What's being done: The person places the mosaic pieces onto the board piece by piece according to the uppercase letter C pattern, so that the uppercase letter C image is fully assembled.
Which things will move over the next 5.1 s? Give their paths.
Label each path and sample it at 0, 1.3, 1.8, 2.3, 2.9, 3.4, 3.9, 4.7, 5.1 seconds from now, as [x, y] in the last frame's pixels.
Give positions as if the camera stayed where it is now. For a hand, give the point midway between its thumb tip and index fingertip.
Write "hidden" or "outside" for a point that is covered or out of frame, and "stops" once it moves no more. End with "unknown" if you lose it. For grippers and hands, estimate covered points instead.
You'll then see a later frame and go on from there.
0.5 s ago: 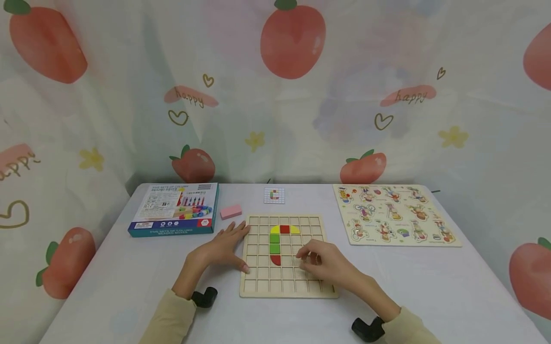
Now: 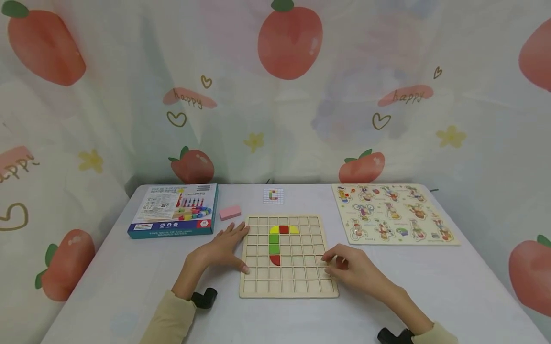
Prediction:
orange square mosaic piece: hidden [340, 265] [327, 260] [308, 257] [292, 258] [286, 259] stops
right hand: [334, 265] [347, 262] [338, 255] [319, 255] [304, 256] [296, 259] [300, 260] [342, 272] [354, 277]

